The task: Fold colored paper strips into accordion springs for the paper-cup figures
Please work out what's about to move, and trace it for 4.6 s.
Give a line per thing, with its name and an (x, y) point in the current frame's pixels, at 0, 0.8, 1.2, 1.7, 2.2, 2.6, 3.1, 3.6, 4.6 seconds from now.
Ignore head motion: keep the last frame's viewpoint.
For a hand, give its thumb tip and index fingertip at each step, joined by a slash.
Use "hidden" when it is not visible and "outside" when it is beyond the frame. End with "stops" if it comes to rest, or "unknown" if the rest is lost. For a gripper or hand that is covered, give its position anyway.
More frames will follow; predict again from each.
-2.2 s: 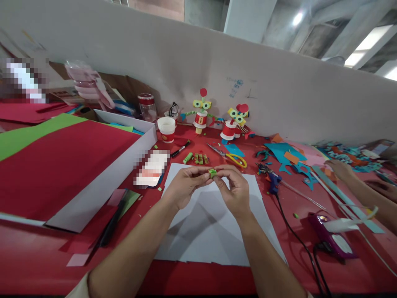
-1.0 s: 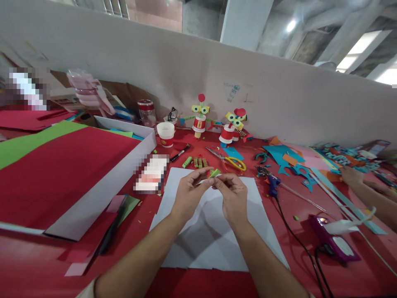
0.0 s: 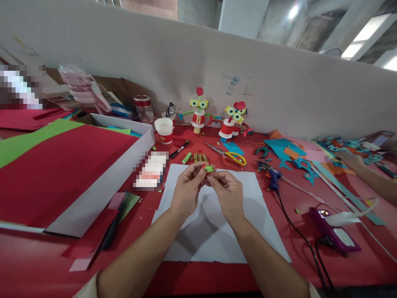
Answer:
green and red folded paper strips: (209, 168) (212, 172) (213, 173) (213, 172) (213, 176) (212, 175) (212, 176) (214, 176) (213, 172)
left hand: (208, 169)/(206, 165) (210, 175)/(212, 166) (211, 177)/(212, 165) (211, 175)/(211, 164) (210, 176)/(212, 169) (208, 177)/(210, 169) (210, 179)/(210, 173) (212, 178)/(212, 173) (211, 173)/(211, 167)

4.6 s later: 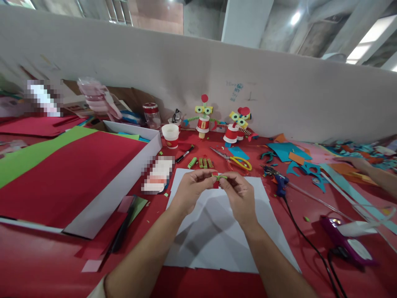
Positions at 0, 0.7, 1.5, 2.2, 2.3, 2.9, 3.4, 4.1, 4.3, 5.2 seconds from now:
green and red folded paper strips: (219, 177) (215, 178) (215, 178) (215, 178) (221, 179) (213, 179) (218, 176) (214, 176) (211, 175) (196, 165)
left hand: (218, 178)/(218, 173) (215, 177)/(213, 173) (219, 182)/(218, 172) (219, 183)/(220, 172) (218, 182)/(220, 172) (210, 184)/(208, 171) (223, 185)/(218, 171) (215, 179)/(215, 172) (212, 175)/(211, 171) (197, 165)/(193, 163)
right hand: (222, 180)/(221, 178) (220, 184)/(214, 179) (221, 180)/(220, 180) (220, 181)/(221, 181) (220, 181)/(223, 178) (215, 184)/(213, 177) (221, 180)/(221, 174) (217, 184)/(220, 171) (235, 172)/(233, 168) (236, 167)/(234, 154)

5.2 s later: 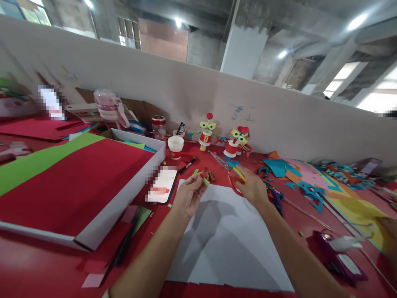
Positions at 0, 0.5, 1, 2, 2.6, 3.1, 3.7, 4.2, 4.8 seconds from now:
green and red folded paper strips: (203, 177) (202, 175) (202, 175) (214, 187) (211, 186) (206, 179) stops
scissors with red and yellow handles: (228, 170) (232, 203) (231, 204) (238, 193) stops
blue hot glue gun: (274, 193) (274, 193) (274, 193) (274, 193) (280, 190) (251, 188) (240, 201) (234, 211) (229, 215)
left hand: (203, 177)/(201, 175) (201, 178)/(199, 176) (202, 178)/(199, 176) (214, 189)/(211, 181) (211, 187)/(208, 181) (207, 181)/(204, 175) (209, 180)/(207, 174) stops
right hand: (237, 181)/(235, 168) (228, 210)/(229, 191) (228, 212)/(227, 192) (239, 193)/(239, 193) (271, 193)/(272, 194) (248, 197)/(244, 193) (237, 214)/(235, 201) (237, 221)/(238, 202) (241, 227)/(235, 206)

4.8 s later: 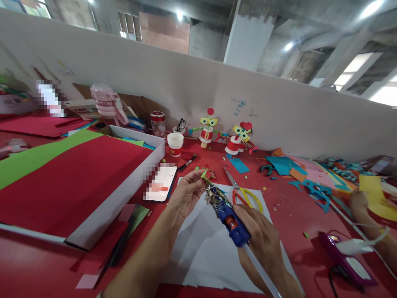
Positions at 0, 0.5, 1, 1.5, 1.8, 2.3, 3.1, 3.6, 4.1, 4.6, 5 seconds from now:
green and red folded paper strips: (205, 176) (204, 176) (206, 177) (212, 182) (218, 184) (220, 187) (221, 189) (218, 186) (222, 187) stops
blue hot glue gun: (228, 218) (236, 208) (273, 185) (274, 191) stops
left hand: (209, 180)/(205, 172) (206, 178)/(202, 170) (206, 177)/(204, 171) (214, 184)/(210, 177) (219, 189)/(216, 182) (223, 192)/(219, 183) (221, 191)/(217, 187) (217, 185)/(213, 180) (220, 187)/(216, 184) (223, 189)/(221, 181) (221, 190)/(217, 183)
right hand: (241, 229)/(235, 208) (239, 220)/(237, 202) (270, 185)/(270, 194) (222, 190)/(221, 180) (220, 192)/(220, 182) (224, 192)/(222, 187) (223, 194)/(222, 190) (218, 196)/(222, 178) (221, 191)/(221, 182) stops

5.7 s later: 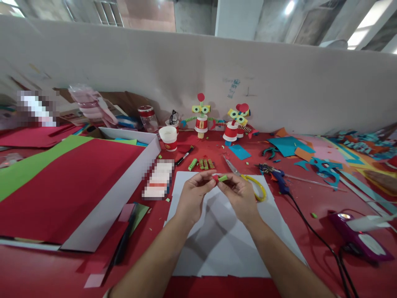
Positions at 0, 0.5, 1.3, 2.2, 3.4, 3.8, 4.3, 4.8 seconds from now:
right hand: (218, 182)/(217, 179) (218, 181)/(216, 175) (226, 175)/(222, 172) (220, 178)/(221, 175) (224, 180)/(221, 183) (223, 181)/(223, 182) (220, 182)/(223, 175) (220, 180)/(217, 174)

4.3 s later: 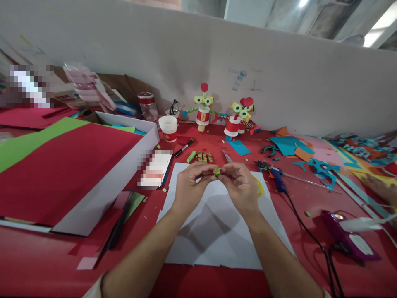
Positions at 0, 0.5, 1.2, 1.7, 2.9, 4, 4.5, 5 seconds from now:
left hand: (217, 177)/(219, 167) (216, 174)/(219, 162) (212, 169)/(211, 162) (215, 175)/(214, 166) (217, 175)/(218, 175) (215, 173)/(217, 174) (216, 178)/(213, 169) (215, 175)/(216, 167)
right hand: (219, 176)/(222, 169) (218, 174)/(216, 168) (218, 174)/(220, 164) (219, 175)/(217, 169) (219, 175)/(219, 169) (220, 174)/(221, 168) (216, 179)/(217, 170) (216, 180)/(213, 167)

